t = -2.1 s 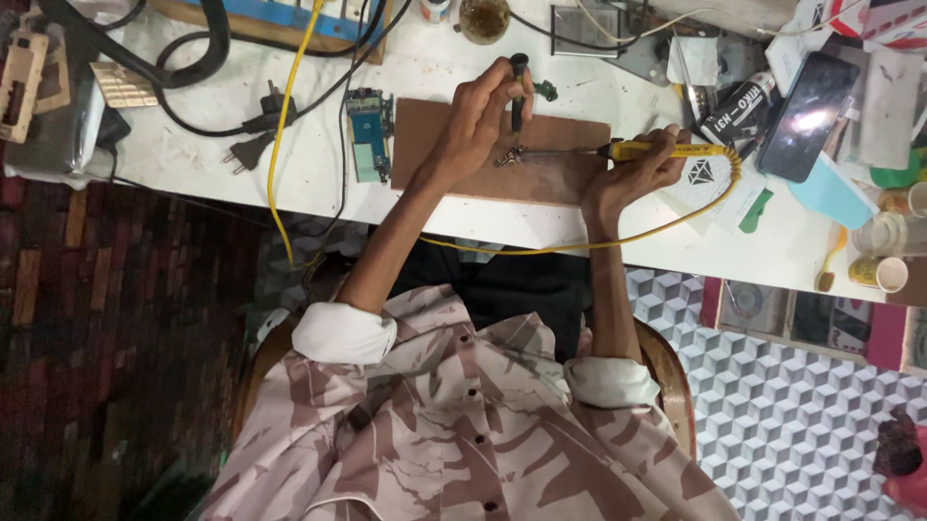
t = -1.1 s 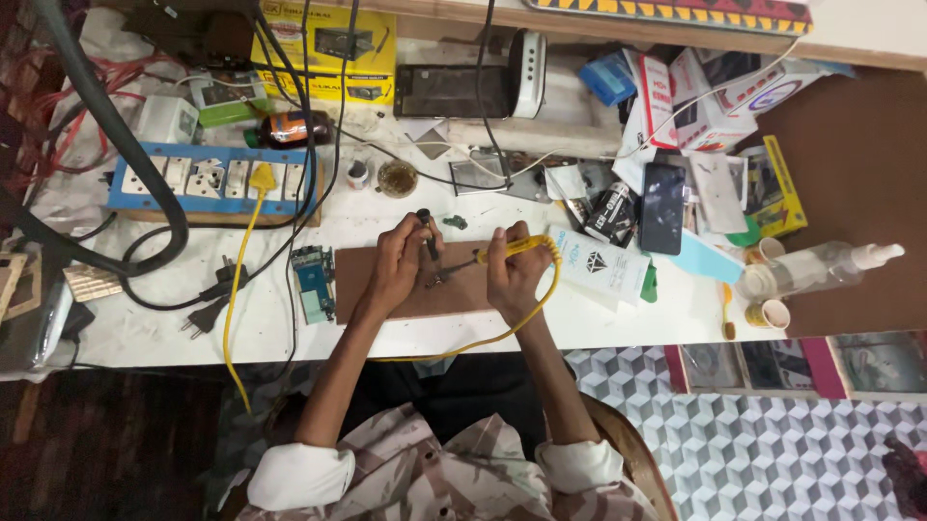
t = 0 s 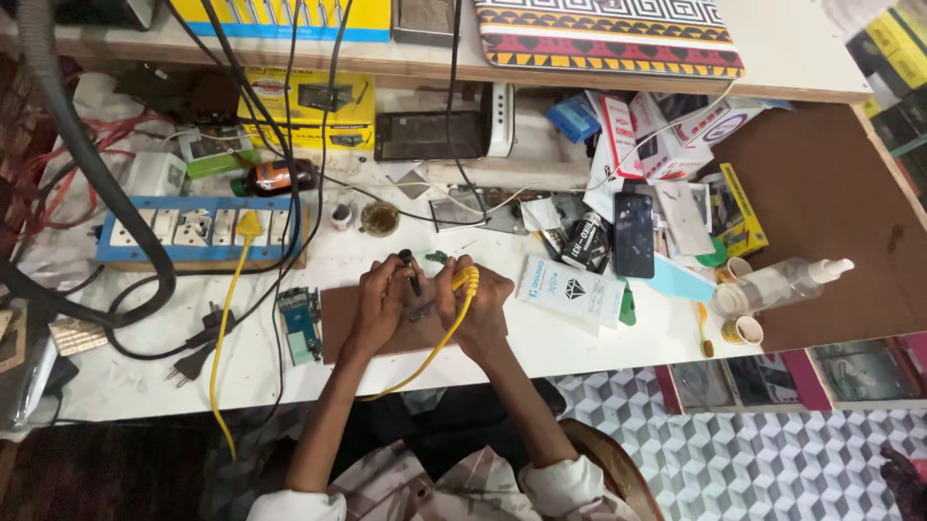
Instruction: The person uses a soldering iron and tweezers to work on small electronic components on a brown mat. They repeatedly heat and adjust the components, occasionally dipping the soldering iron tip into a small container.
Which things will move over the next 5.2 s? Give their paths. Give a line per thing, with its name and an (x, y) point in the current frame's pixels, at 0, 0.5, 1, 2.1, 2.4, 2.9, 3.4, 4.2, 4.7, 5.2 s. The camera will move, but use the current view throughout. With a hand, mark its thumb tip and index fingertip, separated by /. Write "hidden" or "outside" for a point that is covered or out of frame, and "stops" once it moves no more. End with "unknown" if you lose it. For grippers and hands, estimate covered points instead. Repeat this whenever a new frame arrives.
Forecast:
yellow soldering iron: (455, 285) (461, 281) (465, 284) (460, 294) (459, 296) (461, 298) (464, 297) (506, 310) (501, 269) (486, 272)
right hand: (448, 272)/(449, 269) (455, 272)/(454, 252) (461, 258)/(468, 281) (440, 290)/(459, 288) (447, 287)/(457, 295) (446, 289)/(460, 295) (444, 285)/(465, 302) (521, 303)/(526, 318) (521, 267)/(522, 271) (502, 269)/(505, 272)

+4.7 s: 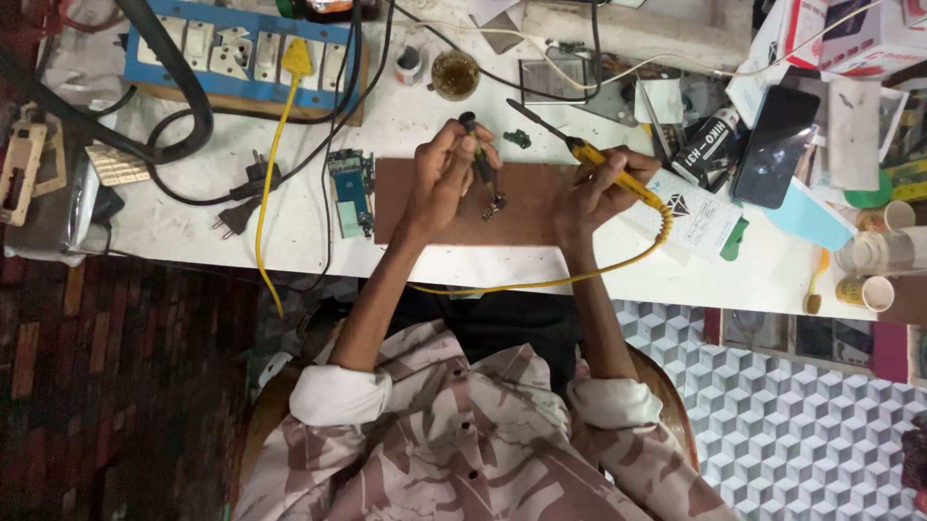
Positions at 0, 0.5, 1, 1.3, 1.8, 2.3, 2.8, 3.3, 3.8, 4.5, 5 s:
yellow soldering iron: (589, 155) (570, 156) (567, 149) (566, 149) (549, 137) (513, 111) (519, 107) (519, 106) (522, 122) (514, 111) (512, 129)
black tweezers-like hand tool: (479, 155) (486, 161) (473, 152) (469, 152) (448, 155) (465, 170) (441, 161) (483, 175) (445, 168) (423, 125) (399, 151)
small electronic component: (494, 207) (490, 199) (497, 195) (494, 195) (483, 203) (483, 203) (483, 203) (485, 211) (472, 209) (497, 201) (497, 201)
left hand: (469, 139)/(488, 144) (481, 141)/(497, 147) (462, 136)/(482, 137) (462, 139)/(478, 140) (438, 143)/(454, 137) (458, 151)/(471, 148) (430, 145)/(448, 140) (476, 163)/(489, 165) (439, 146)/(456, 139) (405, 112)/(425, 121) (375, 146)/(394, 143)
right hand: (618, 158)/(615, 162) (592, 156)/(592, 159) (576, 166)/(588, 157) (573, 167)/(585, 157) (559, 148)/(571, 141) (514, 122)/(517, 110) (519, 117)/(521, 107) (517, 116)/(524, 107) (523, 138)/(529, 108) (519, 134)/(517, 119) (512, 150)/(502, 123)

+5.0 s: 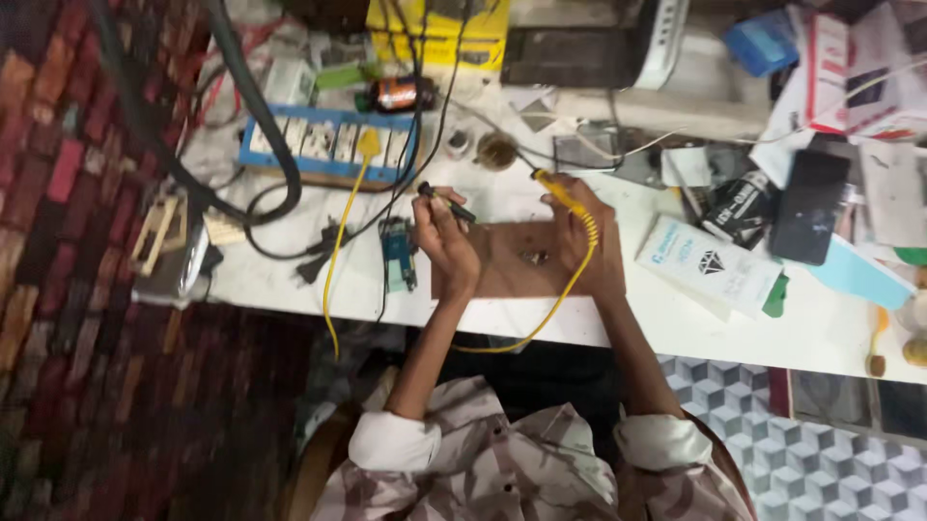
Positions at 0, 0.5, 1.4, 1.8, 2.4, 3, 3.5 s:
yellow soldering iron: (549, 184) (546, 187) (661, 243) (653, 253) stops
black tweezers-like hand tool: (450, 205) (456, 211) (527, 202) stops
left hand: (430, 202)/(446, 199) (442, 202)/(455, 198) (516, 195)/(534, 197) (524, 192)/(540, 200) stops
right hand: (549, 201)/(540, 179) (557, 200)/(552, 184) (712, 243)/(679, 245) (705, 242)/(669, 248) stops

